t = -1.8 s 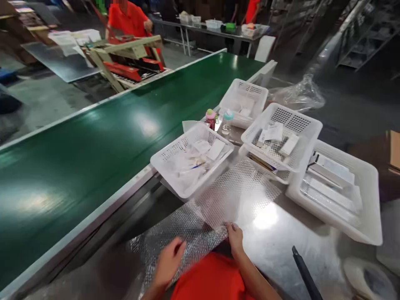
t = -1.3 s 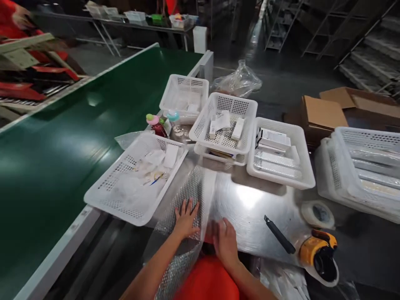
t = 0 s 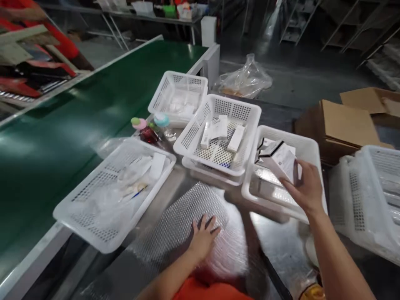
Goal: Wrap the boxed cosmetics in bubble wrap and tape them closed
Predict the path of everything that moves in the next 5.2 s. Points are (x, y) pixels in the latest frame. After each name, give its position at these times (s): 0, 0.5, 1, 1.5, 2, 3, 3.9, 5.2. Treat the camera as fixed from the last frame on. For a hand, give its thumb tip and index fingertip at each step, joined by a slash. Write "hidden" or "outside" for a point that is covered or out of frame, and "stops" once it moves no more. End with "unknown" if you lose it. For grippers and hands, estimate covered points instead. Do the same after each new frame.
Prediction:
white cosmetic box with black stripe: (278, 161) (197, 222) (203, 227) (188, 221) (183, 224) (185, 227) (195, 217) (194, 214)
long bubble wrap sheet: (175, 233) (175, 233) (175, 233) (175, 233) (175, 233) (124, 281) (132, 279) (119, 294)
right hand: (276, 178)/(288, 161) (197, 226)/(201, 210) (201, 237)/(211, 215) (191, 230)/(198, 215) (186, 229)/(197, 212) (189, 248)/(182, 235) (200, 226)/(204, 212) (201, 219)/(204, 214)

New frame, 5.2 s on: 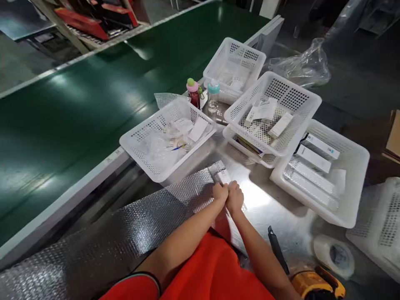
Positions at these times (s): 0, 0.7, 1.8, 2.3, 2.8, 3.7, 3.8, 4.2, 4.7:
white cosmetic box with black stripe: (223, 182) (215, 187) (228, 187) (219, 187) (207, 189) (228, 182) (229, 181) (233, 189) (233, 189)
long bubble wrap sheet: (159, 215) (147, 220) (157, 212) (153, 214) (133, 222) (162, 210) (165, 210) (173, 211) (173, 211)
black utility knife: (278, 251) (278, 251) (278, 251) (278, 251) (278, 251) (278, 251) (278, 251) (278, 251) (268, 242)
left hand: (226, 184)/(225, 186) (209, 192)/(207, 191) (228, 188)/(224, 183) (214, 193)/(212, 192) (194, 198)/(195, 195) (194, 210)/(198, 192) (194, 210)/(198, 191) (201, 208)/(205, 193) (204, 205)/(209, 184)
right hand: (228, 188)/(231, 185) (211, 198)/(221, 185) unknown

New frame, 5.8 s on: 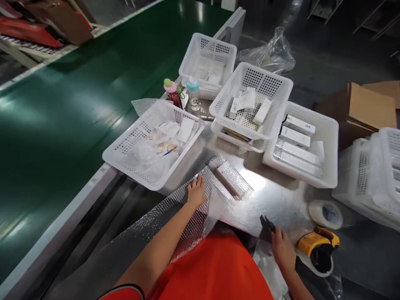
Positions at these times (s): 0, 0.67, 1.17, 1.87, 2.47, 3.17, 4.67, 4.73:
white cosmetic box with black stripe: (231, 178) (227, 175) (226, 178) (219, 189) (219, 189) (219, 188) (228, 193) (233, 197)
long bubble wrap sheet: (172, 221) (166, 230) hidden hidden hidden hidden hidden hidden
short piece of bubble wrap: (226, 182) (224, 177) (222, 180) (215, 190) (219, 190) (220, 188) (226, 194) (232, 197)
black utility knife: (272, 231) (290, 219) stops
yellow tape dispenser: (317, 247) (317, 247) (317, 247) (326, 255) (276, 238) (230, 200) hidden hidden
left hand: (205, 197)/(205, 178) (180, 202)/(183, 192) (216, 180)/(216, 182) (222, 193)/(221, 190) (220, 197)/(223, 194) (212, 193)/(214, 177) (233, 193)/(231, 188) (238, 193)/(236, 189)
right hand: (272, 233)/(272, 227) (228, 182)/(226, 175) (229, 182)/(227, 174) (293, 233)/(302, 233) (285, 253)/(280, 252) (234, 201)/(235, 211) unknown

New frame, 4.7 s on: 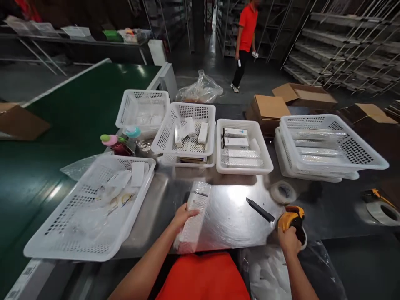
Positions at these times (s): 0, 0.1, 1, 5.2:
white cosmetic box with black stripe: (195, 214) (199, 215) (243, 138) (239, 143)
short piece of bubble wrap: (194, 216) (199, 216) (245, 139) (241, 143)
left hand: (198, 211)/(196, 207) (200, 209)/(200, 206) (225, 177)/(223, 181) unknown

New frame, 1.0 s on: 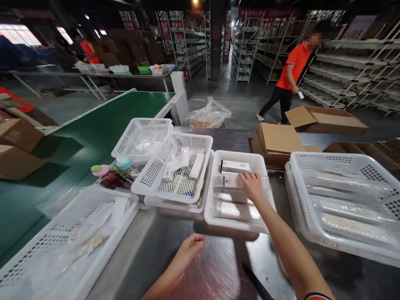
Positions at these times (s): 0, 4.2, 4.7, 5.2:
right hand: (247, 184)/(239, 176) outside outside outside/(158, 278)

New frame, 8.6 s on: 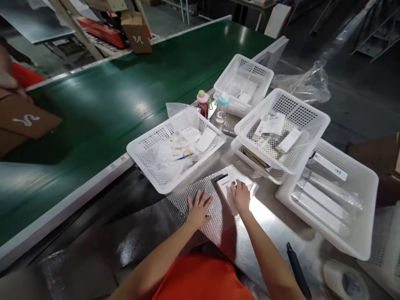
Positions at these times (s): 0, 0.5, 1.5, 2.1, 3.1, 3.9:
white cosmetic box with black stripe: (229, 193) (227, 191) (234, 196) (233, 192) (239, 185) (237, 184)
long bubble wrap sheet: (184, 212) (184, 212) (194, 207) (193, 208) (175, 216) (185, 209)
left hand: (210, 216)/(212, 196) (210, 217)/(212, 197) (226, 198)/(225, 200) (226, 195)/(225, 200) (235, 191)/(233, 194) unknown
right hand: (231, 187)/(234, 181) (225, 197)/(230, 183) (254, 185)/(256, 181) (228, 209)/(224, 197) (237, 195)/(244, 187) (240, 193)/(242, 186)

